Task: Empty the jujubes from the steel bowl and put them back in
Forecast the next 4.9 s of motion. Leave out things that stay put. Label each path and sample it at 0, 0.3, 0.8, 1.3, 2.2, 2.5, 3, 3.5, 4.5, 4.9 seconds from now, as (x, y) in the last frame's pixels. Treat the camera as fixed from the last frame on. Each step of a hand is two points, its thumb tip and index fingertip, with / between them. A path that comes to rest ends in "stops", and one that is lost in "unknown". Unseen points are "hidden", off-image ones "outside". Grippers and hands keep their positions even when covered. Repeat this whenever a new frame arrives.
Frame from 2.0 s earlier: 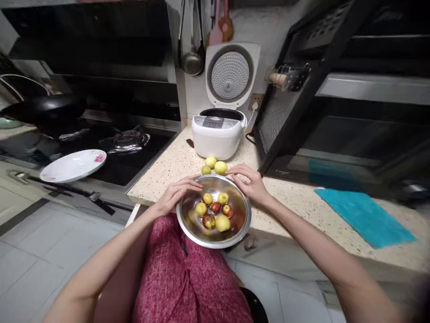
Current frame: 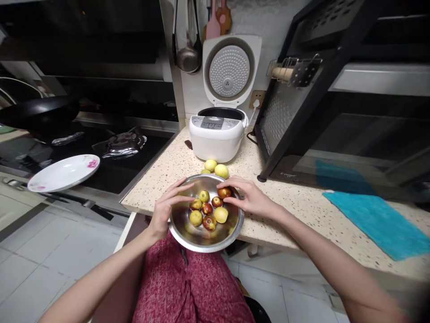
steel bowl: (206, 213) (212, 216) (212, 216) (211, 215) (204, 235) (205, 238) (206, 235) (211, 219) stops
red-brown jujube: (224, 192) (226, 196) (226, 202) (228, 204) (219, 211) (218, 213) (218, 211) (219, 200) hidden hidden
small green jujube: hidden hidden hidden hidden (214, 180) (221, 182) (227, 183) (226, 193) (216, 208) (215, 208)
left hand: (170, 206)/(195, 201) (177, 218)/(201, 207) (183, 251)/(205, 216) (192, 254)/(203, 226) (196, 301)/(198, 256) (199, 311)/(199, 261) (198, 299)/(200, 255) (207, 271)/(208, 238) (206, 264)/(208, 233) (206, 262)/(209, 233)
right hand: (223, 199)/(217, 190) (225, 201)/(218, 196) (225, 201)/(220, 199) (235, 178)/(227, 176) (225, 192)/(213, 181) (227, 188)/(218, 176) (226, 188)/(222, 181) (226, 198)/(220, 190) (225, 209)/(211, 205) (225, 207)/(212, 207)

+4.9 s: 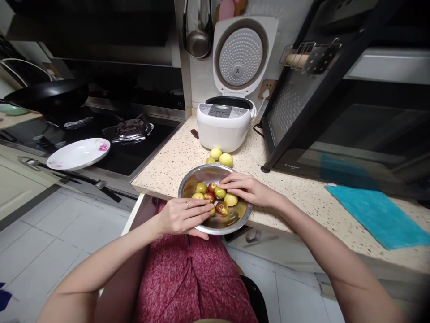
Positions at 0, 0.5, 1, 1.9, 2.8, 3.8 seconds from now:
small green jujube: (220, 192) (218, 197) (217, 197) (215, 198) stops
yellow-green jujube: (210, 161) (210, 161) (210, 160) (218, 177) (219, 185) (219, 183)
left hand: (209, 238)/(213, 214) (209, 233)/(214, 214) (210, 231)/(212, 212) (207, 232)/(211, 213) (202, 230)/(208, 211) (202, 230)/(211, 203)
right hand: (229, 192)/(217, 191) (229, 194)/(218, 195) (214, 161)/(205, 158) (222, 182)/(211, 178) (222, 186)/(213, 187) (228, 168)/(219, 157)

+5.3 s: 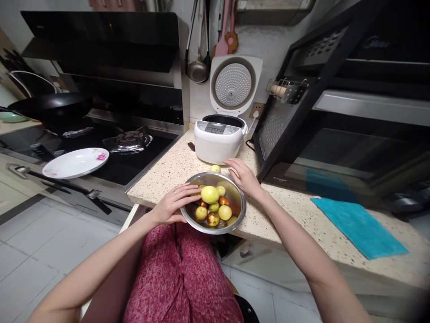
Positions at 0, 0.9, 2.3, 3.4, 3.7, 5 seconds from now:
steel bowl: (213, 203) (213, 203) (213, 203) (214, 203) (214, 202) (227, 179)
large pale yellow jujube: (210, 195) (211, 194) (208, 198) (208, 199) (209, 198) (199, 186)
large pale yellow jujube: (215, 169) (230, 171) (220, 191) (222, 191) (222, 191) (217, 178)
left hand: (186, 225)/(201, 197) (186, 225)/(200, 198) (185, 223)/(199, 193) (189, 225)/(201, 195) (195, 234)/(209, 211) (211, 197)/(202, 166)
right hand: (231, 169)/(222, 162) (230, 173)/(225, 164) (224, 204)/(214, 185) (225, 180)/(221, 178) (228, 177)/(231, 179) (243, 163)/(252, 172)

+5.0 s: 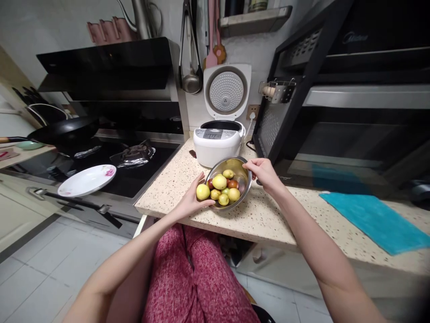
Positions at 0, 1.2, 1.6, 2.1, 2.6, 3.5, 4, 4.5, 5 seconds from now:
steel bowl: (228, 183) (237, 180) (241, 177) (245, 174) (247, 171) (255, 163) (208, 183) (186, 217) (190, 227)
large pale yellow jujube: (203, 192) (210, 195) (210, 194) (210, 194) (210, 196) (209, 201) hidden hidden hidden
large pale yellow jujube: (220, 182) (228, 179) (228, 179) (220, 187) (217, 181) (210, 171) stops
left hand: (215, 202)/(204, 172) (222, 205)/(214, 174) (223, 204)/(215, 173) (223, 202)/(213, 171) (224, 205)/(231, 188) (220, 211)/(216, 180) (160, 191)/(175, 172) (157, 261)/(156, 211) (179, 283)/(185, 237)
right hand: (243, 165)/(252, 173) (251, 164)/(263, 171) (252, 162)/(263, 170) (257, 161)/(268, 169) (257, 162)/(267, 170) (275, 152)/(287, 165) (234, 167)/(236, 173) (216, 190)/(222, 198) (215, 197)/(223, 204)

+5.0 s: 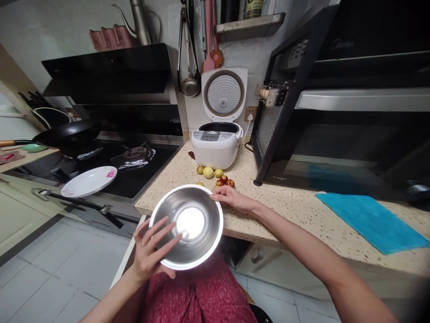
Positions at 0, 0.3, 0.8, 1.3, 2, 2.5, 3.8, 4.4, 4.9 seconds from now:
steel bowl: (186, 226) (188, 234) (191, 238) (191, 234) (185, 229) (184, 227) (185, 220) (194, 217) (193, 216)
yellow jujube with brown patches: (231, 202) (231, 202) (231, 202) (227, 201) (191, 219) (191, 216) (196, 223) (204, 207) (189, 223)
left hand: (175, 280)/(181, 237) (184, 292)/(193, 258) (192, 278)/(200, 261) (190, 277)/(199, 262) (184, 269)/(190, 256) (170, 261)/(182, 253) (172, 251)/(184, 245) (186, 248)/(195, 242) (181, 247)/(194, 241)
right hand: (210, 197)/(219, 204) (208, 200)/(217, 206) (228, 199)/(227, 196) (226, 209)/(222, 202) (194, 224)/(188, 221) (195, 192)/(190, 191) (202, 189)/(199, 188) (228, 178)/(226, 180) (233, 197)/(225, 193)

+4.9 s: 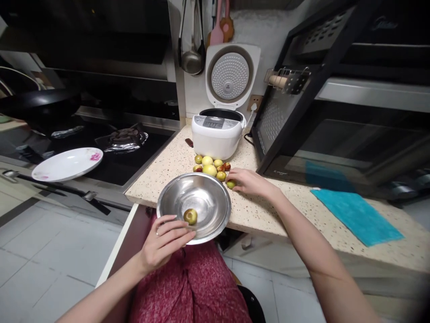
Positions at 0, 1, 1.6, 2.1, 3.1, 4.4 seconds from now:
steel bowl: (193, 208) (200, 202) (200, 203) (200, 202) (201, 202) (203, 203)
yellow jujube with brown patches: (190, 216) (210, 205) (212, 205) (211, 207) (212, 210) (215, 209)
small green jujube: (230, 184) (205, 193) (205, 191) (204, 192) (203, 193) (194, 195)
red-brown jujube: (232, 175) (232, 175) (235, 173) (231, 170) (216, 194) (207, 200)
left hand: (181, 241)/(194, 234) (178, 229)/(190, 221) (179, 231)/(189, 220) (180, 230)/(189, 220) (180, 228)/(189, 220) (177, 227)/(187, 219)
right hand: (233, 189)/(225, 184) (202, 199)/(192, 191) (232, 172)/(232, 173) (227, 175)/(225, 169) (214, 200)/(207, 196) (231, 171)/(223, 161)

